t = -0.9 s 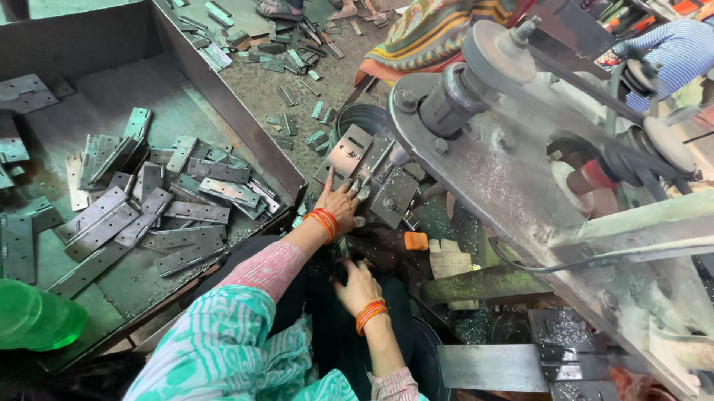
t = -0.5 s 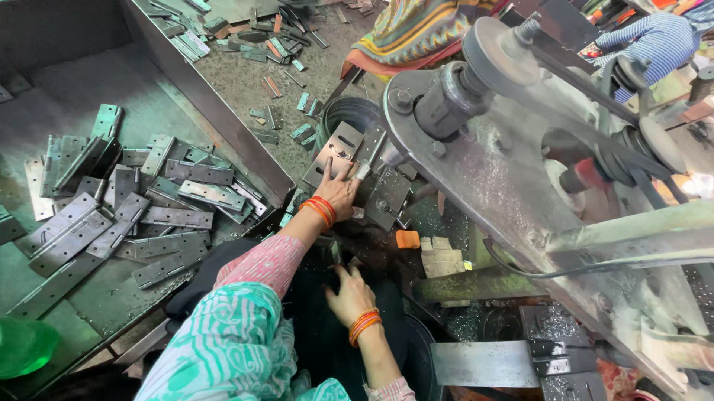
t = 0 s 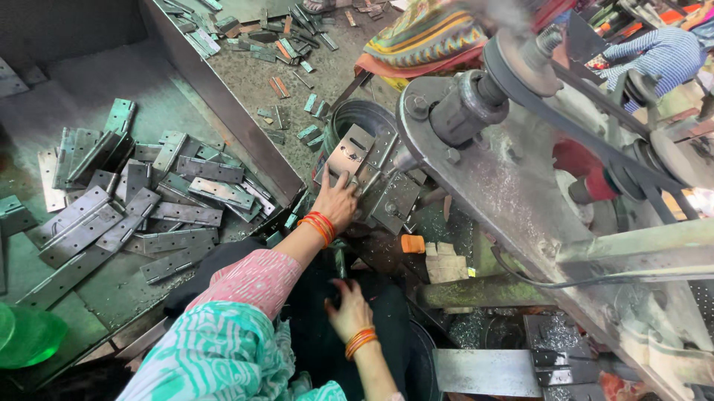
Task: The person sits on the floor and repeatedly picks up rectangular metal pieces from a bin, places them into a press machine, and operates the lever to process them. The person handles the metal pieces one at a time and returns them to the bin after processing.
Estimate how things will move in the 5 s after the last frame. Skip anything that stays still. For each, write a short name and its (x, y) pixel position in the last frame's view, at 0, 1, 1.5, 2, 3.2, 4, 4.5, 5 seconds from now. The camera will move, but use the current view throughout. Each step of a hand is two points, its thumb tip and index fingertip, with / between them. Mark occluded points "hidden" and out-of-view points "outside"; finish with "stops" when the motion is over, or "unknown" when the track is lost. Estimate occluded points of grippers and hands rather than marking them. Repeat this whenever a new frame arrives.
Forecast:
steel hinge: (376, 165) (373, 171) (374, 166) (380, 162) (378, 170) (384, 194) (392, 211) (375, 196)
dark metal lever handle: (338, 284) (343, 271) (333, 293) (334, 291) (345, 267) (356, 265) (366, 293) (366, 293)
left hand: (355, 208)/(349, 201) (360, 194)/(359, 193) (360, 200)/(359, 194) (366, 187)/(365, 179) (361, 197)/(359, 188) (347, 222)/(358, 205) (344, 196)/(354, 178) (348, 226)/(356, 204)
right hand: (329, 302)/(334, 279) (337, 282)/(346, 261) (324, 306)/(330, 286) (327, 305)/(335, 283) (337, 285)/(344, 266) (343, 276)/(360, 249) (407, 233)/(420, 223) (363, 237)/(365, 221)

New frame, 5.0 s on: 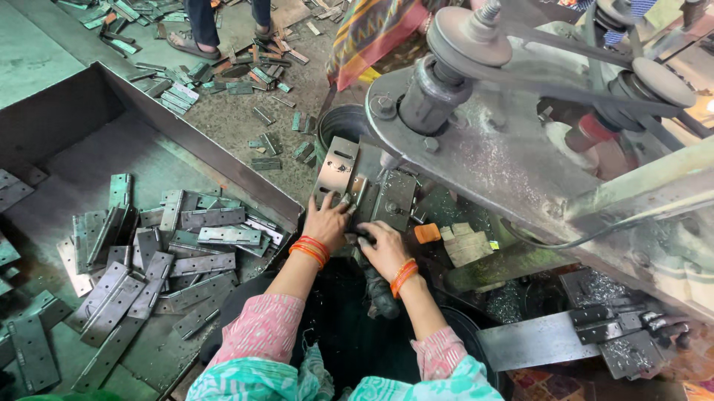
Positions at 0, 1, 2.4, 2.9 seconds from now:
steel hinge: (361, 200) (358, 185) (359, 169) (356, 179)
dark metal lever handle: (379, 294) (352, 299) (348, 307) (357, 279)
left hand: (346, 235)/(349, 211) (348, 207)/(349, 201) (356, 200)/(352, 183) (320, 205)/(318, 189)
right hand: (361, 243)/(360, 227) (345, 324)/(345, 298) (342, 325)/(343, 303) (356, 291)/(360, 269)

